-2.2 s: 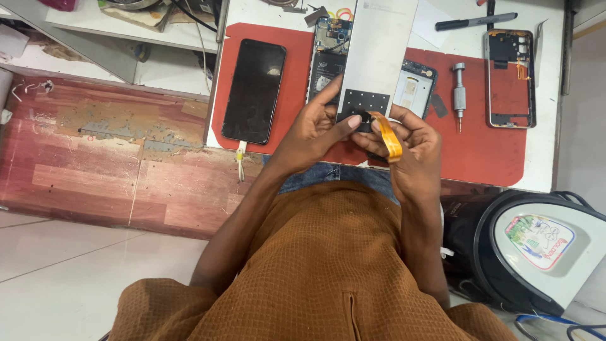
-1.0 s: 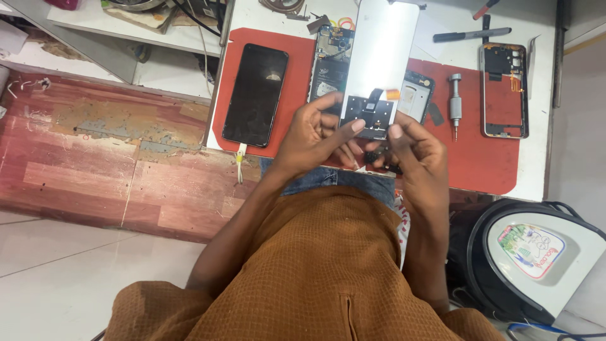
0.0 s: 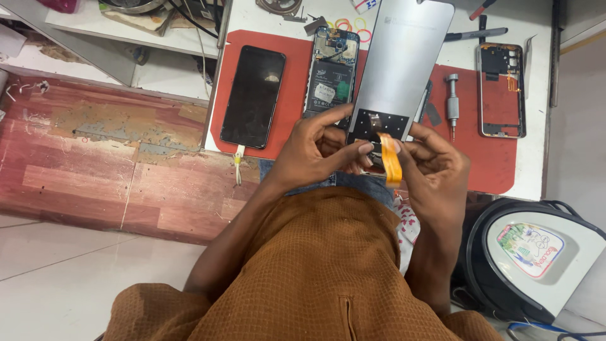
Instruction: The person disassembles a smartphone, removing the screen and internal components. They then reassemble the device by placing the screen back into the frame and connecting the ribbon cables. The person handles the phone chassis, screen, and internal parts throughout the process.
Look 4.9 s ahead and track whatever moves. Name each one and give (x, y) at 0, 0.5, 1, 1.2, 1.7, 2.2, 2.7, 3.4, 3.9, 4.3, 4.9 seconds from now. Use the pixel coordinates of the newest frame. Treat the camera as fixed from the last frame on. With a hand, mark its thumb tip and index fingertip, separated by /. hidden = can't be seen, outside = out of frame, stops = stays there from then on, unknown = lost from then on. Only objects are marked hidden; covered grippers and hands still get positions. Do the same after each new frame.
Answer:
phone screen panel with ribbon cable: (398, 81) (385, 87) (375, 89) (395, 105) (354, 97) (339, 119) (308, 108) (296, 98) (419, 105) (413, 116) (413, 110)
black and silver phone chassis: (422, 104) (422, 104) (422, 104) (422, 104) (422, 104) (422, 104) (422, 104) (411, 125) (522, 103) (565, 110) (477, 143)
small phone circuit board: hidden hidden hidden hidden hidden (388, 158) (388, 158) (398, 158) (510, 152) hidden hidden
left hand: (363, 148)/(364, 110) (365, 154)/(368, 138) (366, 152)/(367, 142) (372, 172)/(380, 151) (321, 107)/(350, 82) (274, 95)/(364, 115) (279, 119)/(322, 87) (288, 103)/(265, 21) (405, 136)/(414, 60) (432, 129)/(435, 80) (431, 120)/(420, 58)
right hand: (395, 142)/(397, 120) (378, 155)/(379, 139) (389, 157)/(386, 139) (411, 144)/(413, 123) (360, 164)/(358, 145) (430, 135)/(438, 115) (439, 128)/(463, 102) (396, 178)/(399, 142) (524, 148)/(527, 144) (547, 171)/(570, 165) (498, 178)/(547, 179)

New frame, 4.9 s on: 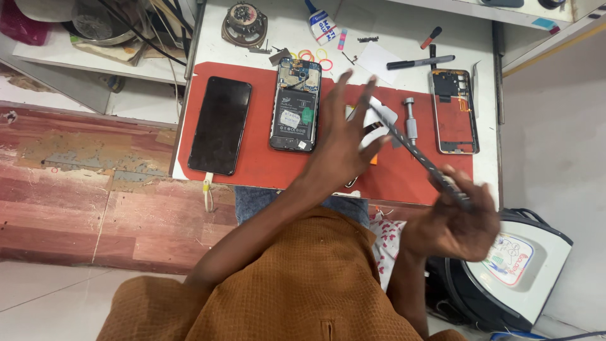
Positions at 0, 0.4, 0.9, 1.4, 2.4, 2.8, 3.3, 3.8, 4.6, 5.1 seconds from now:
black and silver phone chassis: (419, 154) (397, 215) (319, 164) (309, 159) (324, 172) (326, 178) (326, 179) (319, 184) (379, 159) (352, 156)
small phone circuit board: hidden hidden hidden hidden hidden (331, 139) (329, 151) (311, 131) (303, 126) (285, 127)
left hand: (389, 136)/(374, 80) (333, 163)/(360, 123) (302, 120)/(339, 94) (282, 105)/(340, 87) (341, 146)/(345, 106) (340, 150)/(337, 103) (338, 159)/(329, 145) (319, 139)/(307, 130) (307, 116)/(303, 99) (371, 179)/(352, 107)
right hand: (451, 186)/(492, 184) (425, 170)/(455, 128) (390, 132)/(410, 111) (383, 139)/(396, 138) (340, 195)/(353, 147) (348, 179)/(346, 153) (345, 175)/(336, 157) (335, 181)/(325, 170) (401, 157)/(390, 143) (380, 169)/(358, 147)

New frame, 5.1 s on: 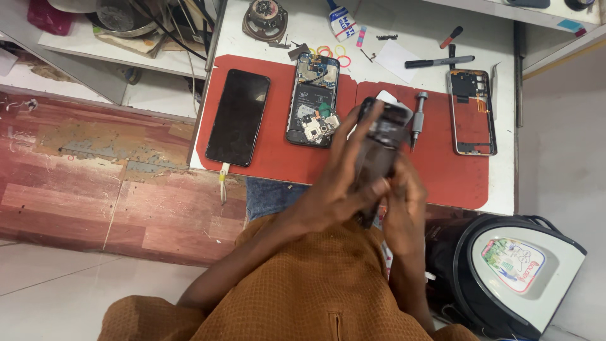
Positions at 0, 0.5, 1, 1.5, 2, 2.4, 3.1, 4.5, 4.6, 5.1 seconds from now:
black and silver phone chassis: (379, 156) (319, 148) (336, 160) (335, 170) (336, 170) (339, 169) (338, 161) (354, 140) stops
small dark flat pry blade: (404, 138) (404, 138) (404, 138) (404, 138) (404, 138) (407, 139) (438, 140) (333, 135) (333, 134) (327, 134)
left hand: (388, 180)/(373, 108) (309, 126)/(348, 108) (324, 133)/(366, 123) (302, 130)/(361, 112) (303, 128)/(368, 133) (308, 127)/(370, 135) (310, 145)/(330, 95) (376, 183)/(348, 117) (376, 182)/(350, 116) (373, 181)/(373, 122)
right hand: (398, 171)/(376, 148) (398, 144)/(412, 129) (407, 146)/(419, 133) (404, 145)/(416, 140) (402, 142)/(418, 139) (405, 148)/(425, 146) (430, 143)/(439, 148) (338, 148)/(344, 130) stops

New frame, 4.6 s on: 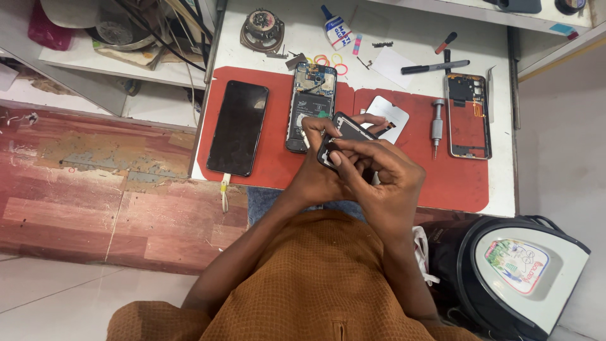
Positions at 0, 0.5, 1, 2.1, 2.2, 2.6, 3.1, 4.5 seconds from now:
black and silver phone chassis: (352, 148) (351, 148) (348, 155) (349, 152) (349, 154) (349, 153) (351, 157) (353, 160)
small dark flat pry blade: (331, 146) (328, 148) (318, 157) (321, 157) (323, 156) (323, 156) (322, 159) (329, 158)
left hand: (375, 189)/(348, 124) (372, 188)/(371, 130) (359, 190)/(347, 178) (363, 185)/(349, 152) (357, 190)/(348, 164) (361, 190)/(351, 147) (358, 192)/(359, 166) (365, 189)/(337, 146)
right hand: (337, 157)/(343, 140) (337, 158)/(340, 142) (324, 165)/(327, 151) (328, 169)/(330, 154) (328, 162)/(328, 145) (333, 162)/(330, 147) (331, 167)/(326, 153) (335, 168)/(340, 152)

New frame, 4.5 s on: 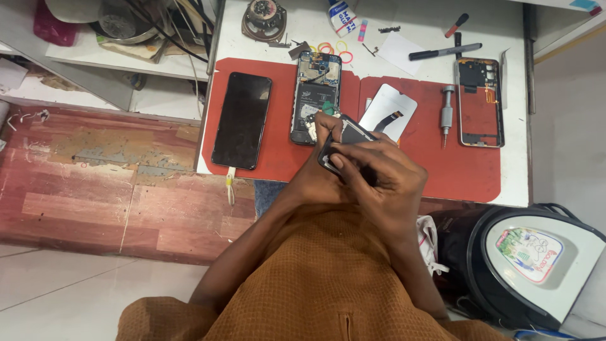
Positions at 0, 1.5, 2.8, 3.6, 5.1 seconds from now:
black and silver phone chassis: (357, 152) (364, 154) (362, 157) (341, 126) (345, 128)
small dark flat pry blade: (331, 150) (321, 153) (387, 119) (322, 113) (325, 118)
left hand: (370, 181)/(340, 137) (367, 177)/(339, 136) (370, 149)/(348, 101) (295, 101)/(340, 102) (304, 102)/(344, 110)
right hand: (337, 160)/(342, 144) (328, 165)/(328, 150) (392, 127)/(396, 111) (328, 122)/(334, 109) (331, 124)/(339, 112)

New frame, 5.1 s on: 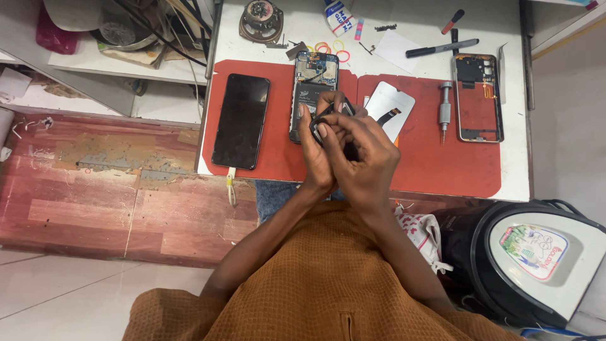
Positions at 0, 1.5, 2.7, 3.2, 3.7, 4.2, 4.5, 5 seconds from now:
black and silver phone chassis: (339, 131) (354, 153) (345, 155) (350, 156) stops
small dark flat pry blade: (318, 121) (367, 120) (341, 118) (337, 129) (327, 157) (360, 125) (349, 103) (347, 102)
left hand: (297, 106)/(337, 113) (307, 104)/(365, 84) (329, 101)/(368, 97) (328, 97)/(369, 95) (328, 99)/(360, 105) (331, 100)/(374, 102) (331, 102)/(364, 108) (329, 103)/(369, 109)
right hand: (325, 128)/(332, 116) (372, 130)/(374, 116) (346, 125)/(345, 108) (342, 135)/(342, 120) (333, 167)/(332, 151) (366, 131)/(370, 117) (355, 111)/(358, 92) (352, 111)/(357, 95)

